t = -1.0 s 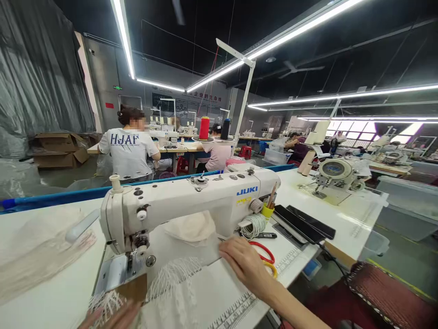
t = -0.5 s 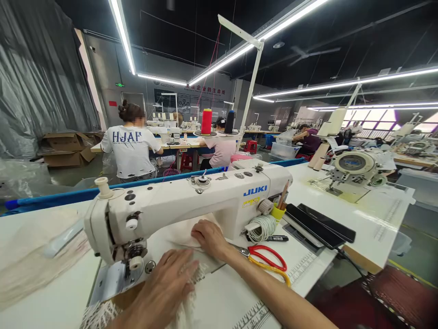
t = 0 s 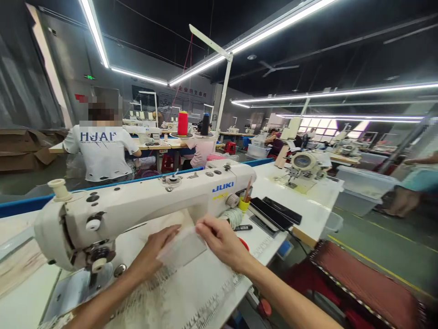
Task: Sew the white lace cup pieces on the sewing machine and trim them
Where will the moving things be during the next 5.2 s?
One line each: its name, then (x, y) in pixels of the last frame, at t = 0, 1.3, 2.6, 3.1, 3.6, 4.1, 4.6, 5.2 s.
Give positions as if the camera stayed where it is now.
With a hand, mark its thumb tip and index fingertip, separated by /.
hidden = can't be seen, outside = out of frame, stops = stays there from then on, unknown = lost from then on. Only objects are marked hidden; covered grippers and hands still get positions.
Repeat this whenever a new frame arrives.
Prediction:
sheer white mesh cup piece: (182, 249) hidden (162, 238) (168, 229) (168, 230) (168, 228) (175, 231) (174, 230)

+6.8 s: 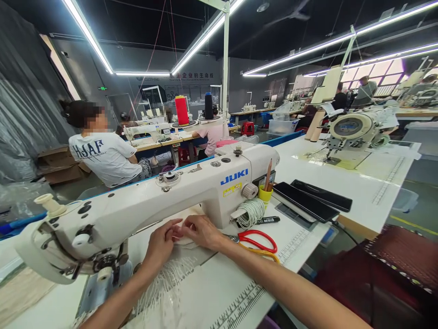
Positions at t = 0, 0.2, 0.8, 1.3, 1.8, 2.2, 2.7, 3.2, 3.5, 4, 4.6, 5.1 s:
sheer white mesh cup piece: (182, 233) (184, 231) (196, 234) outside hidden hidden hidden hidden outside (156, 307) outside outside
white lace cup piece: (97, 323) (97, 323) (97, 323) (97, 323) (97, 323) (97, 323) (97, 323) (97, 323) (97, 323) outside outside outside
white lace cup piece: (163, 289) (163, 289) (163, 289) (163, 289) (163, 289) (163, 289) (163, 289) (163, 289) (163, 289) (163, 289) (188, 265) (193, 259)
left hand: (175, 228)/(182, 221) (170, 233)/(183, 219) (186, 238)/(187, 235) outside unknown
right hand: (183, 227)/(184, 232) (187, 224)/(186, 232) (211, 216)/(203, 223) (218, 318)/(217, 287) unknown

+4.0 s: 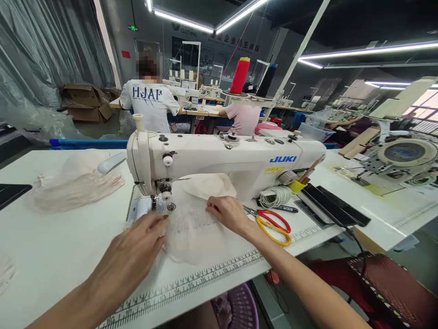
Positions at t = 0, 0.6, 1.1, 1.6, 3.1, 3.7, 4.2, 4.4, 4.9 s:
sheer white mesh cup piece: (192, 236) (130, 272) (113, 262) (120, 262) (140, 255) (148, 237) (149, 237) (144, 239) (149, 241)
white lace cup piece: (134, 249) (137, 250) (127, 245) (132, 246) (145, 243) (151, 231) (151, 225) (148, 229) (151, 230)
white lace cup piece: (193, 234) (211, 219) (212, 215) stops
left hand: (159, 234)/(169, 225) (115, 267)/(122, 261) (119, 218)/(122, 226) (124, 219)/(130, 223) (142, 222)/(146, 225) (148, 210)/(147, 217) (146, 245)/(147, 243) (136, 227)/(146, 227) (140, 237)/(148, 241)
right hand: (208, 207)/(208, 207) (193, 241)/(191, 226) (141, 238)/(131, 225) (147, 236)/(141, 237) (146, 239)/(152, 225) (160, 222)/(158, 209) (151, 237)/(157, 240) (146, 239)/(156, 234) (157, 243)/(158, 245)

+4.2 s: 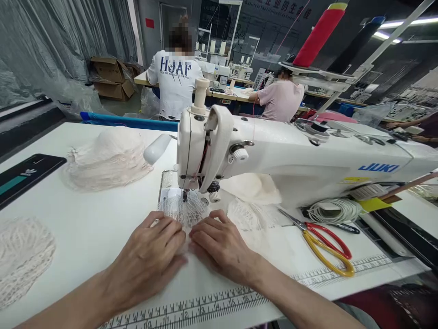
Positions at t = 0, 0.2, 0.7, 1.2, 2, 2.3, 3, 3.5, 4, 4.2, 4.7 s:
sheer white mesh cup piece: (187, 239) (183, 242) (186, 243) (184, 241) (185, 235) (186, 217) (182, 204) (183, 205) (182, 195) (180, 197) (150, 280)
white lace cup piece: (187, 224) (184, 228) (186, 228) (183, 226) (184, 223) (186, 212) (182, 200) (183, 203) (182, 194) (180, 195) (151, 277)
left hand: (184, 250)/(184, 245) (173, 226)/(183, 227) (178, 239)/(185, 244) (178, 241)/(179, 246) (182, 254)/(190, 251) (185, 239)/(189, 233) (182, 212)/(189, 209) (183, 217)/(182, 222) (180, 206)/(182, 205) (174, 206)/(178, 195) (150, 240)/(158, 229)
right hand: (191, 242)/(195, 243) (187, 246)/(194, 236) (195, 248)/(194, 248) (195, 253)/(194, 260) (189, 285)/(195, 261) (188, 254)/(193, 222) (188, 231)/(190, 208) (188, 236)/(192, 219) (190, 228)/(194, 217) (189, 225)/(192, 217) (172, 261)/(181, 226)

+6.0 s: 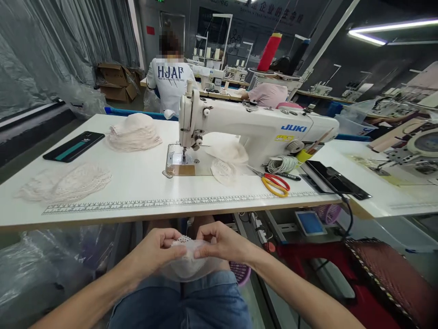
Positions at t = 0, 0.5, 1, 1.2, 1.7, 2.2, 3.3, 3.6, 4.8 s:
white lace cup piece: (186, 254) (188, 253) (186, 256) (187, 259) (184, 255) (184, 259) (182, 261) (179, 256) (178, 258)
left hand: (192, 247)/(189, 248) (192, 255)/(192, 243) (188, 252)/(181, 257) (185, 248)/(182, 257) (181, 245)/(188, 239) (183, 268)/(182, 264) (185, 260)/(182, 269) (177, 252)/(177, 260) (181, 257)/(171, 269)
right hand: (192, 259)/(201, 252) (195, 244)/(204, 255) (197, 270)/(195, 266) (197, 266)/(195, 266) (194, 264)/(197, 263) (197, 264)/(199, 264) (187, 271)/(195, 269) (193, 265)/(192, 267) (187, 265)/(190, 267)

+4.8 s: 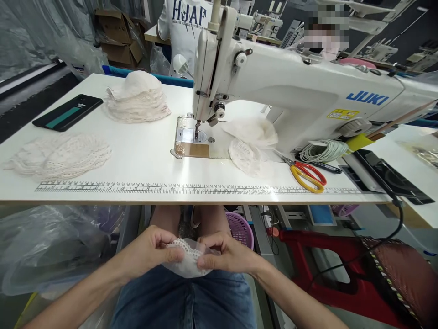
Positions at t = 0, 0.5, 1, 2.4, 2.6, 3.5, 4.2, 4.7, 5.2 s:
sheer white mesh cup piece: (188, 259) (188, 261) (186, 253) (188, 149) (188, 147) (194, 142) (195, 137) (192, 131) (188, 125)
white lace cup piece: (186, 254) (188, 256) (186, 251) (189, 147) (189, 145) (194, 141) (196, 137) (193, 131) (189, 125)
left hand: (190, 254)/(178, 264) (187, 254)/(184, 262) (190, 245)/(188, 247) (195, 128)/(191, 130) unknown
right hand: (197, 266)/(200, 264) (189, 266)/(200, 256) (185, 251)/(199, 248) (211, 147)/(203, 150) (212, 147)/(201, 146) (204, 148)/(199, 143) (206, 147)/(200, 145) (200, 152)/(199, 145) (200, 148)/(196, 141)

